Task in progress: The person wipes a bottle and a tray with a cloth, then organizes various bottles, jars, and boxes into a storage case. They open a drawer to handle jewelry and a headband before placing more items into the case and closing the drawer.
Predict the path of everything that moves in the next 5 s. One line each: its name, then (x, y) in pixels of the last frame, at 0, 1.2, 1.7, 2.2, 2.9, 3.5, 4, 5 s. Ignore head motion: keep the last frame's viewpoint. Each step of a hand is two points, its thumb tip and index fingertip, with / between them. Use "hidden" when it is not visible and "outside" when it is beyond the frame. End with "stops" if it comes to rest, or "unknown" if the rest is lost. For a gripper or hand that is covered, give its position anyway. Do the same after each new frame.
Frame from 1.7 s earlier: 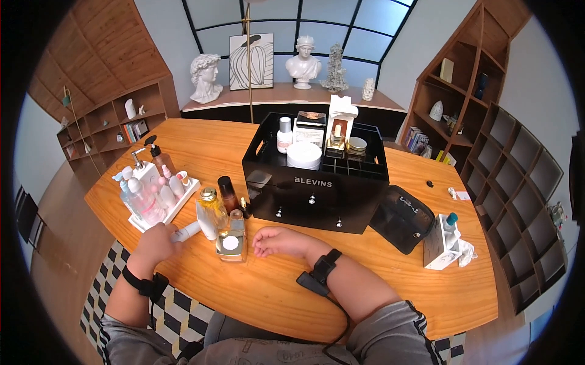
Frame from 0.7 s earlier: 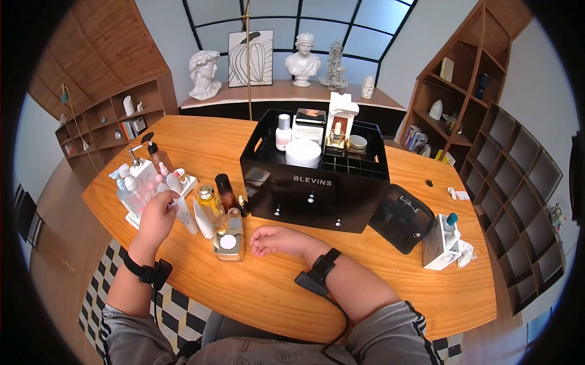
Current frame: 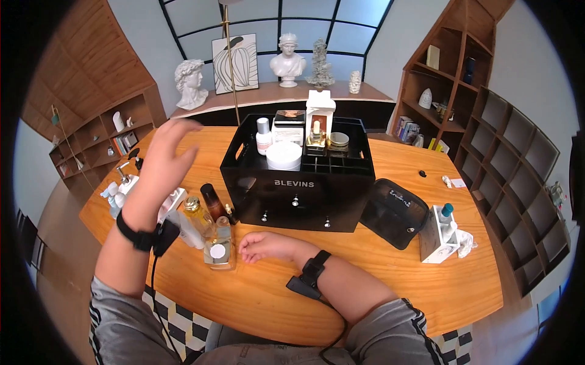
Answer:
small white bottle with silver cap: (263, 137) (260, 141) (228, 122) (162, 249) (182, 249) hidden hidden (179, 244)
round white jar: (284, 155) (284, 155) (284, 155) (284, 155) (284, 155) (290, 154) (290, 154) (177, 263)
left hand: (192, 149)/(195, 131) (263, 137)/(255, 126) (217, 124)/(202, 120) (157, 250)/(145, 247) (173, 240)/(166, 233) (289, 164)/(290, 148) (292, 172)/(286, 148) (185, 283)/(169, 252)

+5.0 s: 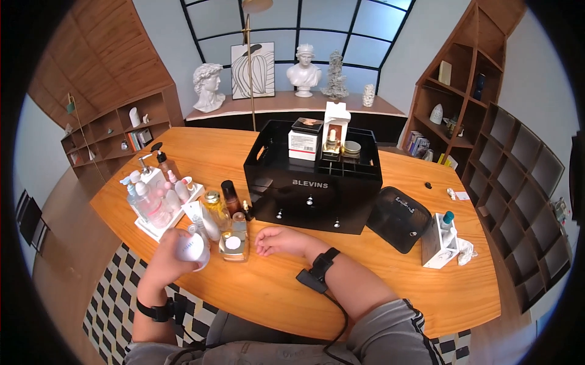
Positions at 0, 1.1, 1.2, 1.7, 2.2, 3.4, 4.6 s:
round white jar: (194, 250) (205, 259) stops
left hand: (200, 268)/(188, 238) (288, 276)/(297, 271) (302, 271)/(307, 270) (303, 274)/(305, 278) (308, 272)/(307, 275) stops
right hand: (259, 242)/(257, 245) (261, 242)/(258, 243) (262, 243)/(259, 243) (266, 246)/(263, 248) (271, 158)/(274, 144) (281, 144)/(294, 128) (285, 125)/(291, 110)

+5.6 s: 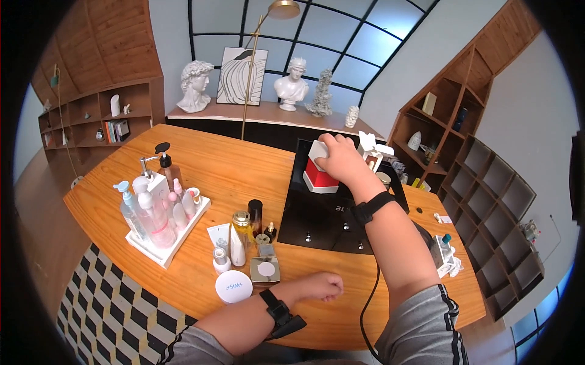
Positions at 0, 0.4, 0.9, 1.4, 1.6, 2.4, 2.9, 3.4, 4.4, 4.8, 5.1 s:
white box with red stripe: (321, 169) (315, 172) (316, 172) (329, 155) (328, 197) (347, 272) (184, 267) (186, 276) (200, 277) stops
black cosmetics storage case: (335, 201) (335, 201) (335, 201) (335, 201) (335, 201) (335, 201) (335, 201) (335, 201) (338, 195) (340, 195) (347, 204)
left hand: (342, 291)/(340, 295) (342, 292)/(341, 295) (342, 292)/(341, 295) (341, 292)/(340, 295) (341, 292)/(341, 295) (350, 275)/(340, 252) (179, 275)/(172, 249) (178, 277)/(174, 265) (190, 282)/(182, 268) (194, 288)/(184, 273) (197, 297)/(181, 274)
right hand: (318, 162)/(323, 143) (311, 179)/(316, 160) (313, 182)/(324, 155) (326, 163)/(338, 143) (328, 214)/(341, 171) (349, 297)/(353, 266) (360, 270)/(366, 243) (355, 223)/(365, 202) (373, 208)/(376, 199) (370, 209)/(378, 198) (374, 216)/(386, 209)

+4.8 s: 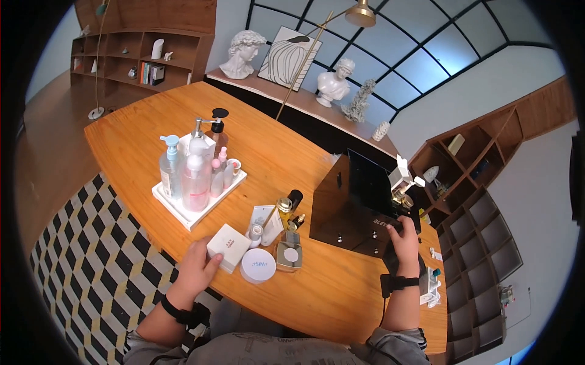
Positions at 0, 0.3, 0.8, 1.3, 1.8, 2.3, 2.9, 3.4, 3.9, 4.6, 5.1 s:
black square compact with picture lid: hidden hidden hidden (355, 199) (355, 199) (355, 199) (355, 199) (351, 204) (349, 204) (294, 197) (223, 234)
black cosmetics storage case: (364, 206) (369, 217) (370, 234) (372, 255) (378, 258) (387, 259) (399, 253) (401, 253) (397, 251) (392, 255) (389, 256)
left hand: (221, 257)/(213, 241) (223, 267)/(213, 242) (223, 266)/(213, 241) (225, 268)/(215, 243) (216, 228)/(210, 210) (396, 170)/(395, 173) (363, 187)/(365, 186) (351, 211)/(356, 204) (349, 211)/(352, 202) (336, 213)/(304, 173) (236, 247)/(223, 236)
right hand: (391, 228)/(400, 221) (393, 236)/(404, 232) (401, 262)/(412, 257) (414, 292)/(420, 286) (412, 293)/(420, 287) (420, 293)/(421, 286) (430, 292)/(430, 282) (430, 292)/(430, 282) (428, 292)/(428, 282) (420, 291)/(423, 283) (412, 293)/(418, 288)

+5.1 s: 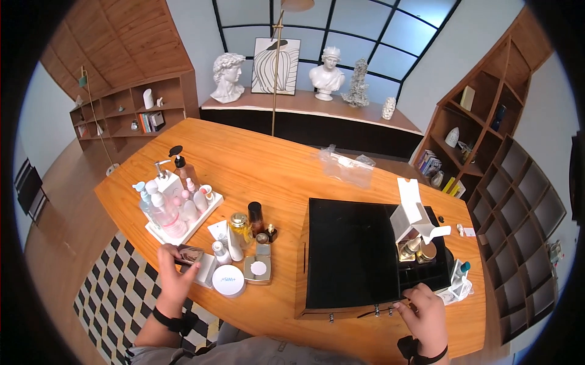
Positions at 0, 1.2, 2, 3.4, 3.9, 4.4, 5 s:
black cosmetics storage case: (366, 260) (347, 210) stops
glass bottle with round gold lid: (426, 252) (426, 252) (426, 252) (426, 252) (388, 191) stops
left hand: (197, 266)/(179, 257) (210, 283)/(202, 260) (332, 302)/(336, 306) (312, 269)/(301, 244) stops
right hand: (396, 307)/(405, 299) (356, 228)/(365, 224) (361, 232)/(364, 220) (394, 199)/(401, 189) (379, 196)/(386, 188) (382, 199)/(390, 187) (378, 202)/(388, 187)

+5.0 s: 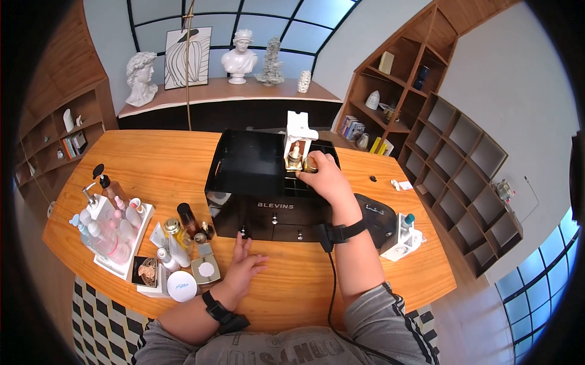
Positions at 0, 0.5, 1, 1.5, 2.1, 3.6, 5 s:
glass bottle with round gold lid: (312, 164) (313, 163) (312, 163) (317, 162) (371, 182) (342, 246) hidden
right hand: (303, 175)/(310, 158) (305, 174)/(312, 158) (306, 174)/(313, 155) (314, 172)/(316, 153) (367, 184)/(383, 168) (345, 245)/(345, 230) (292, 175)/(290, 163)

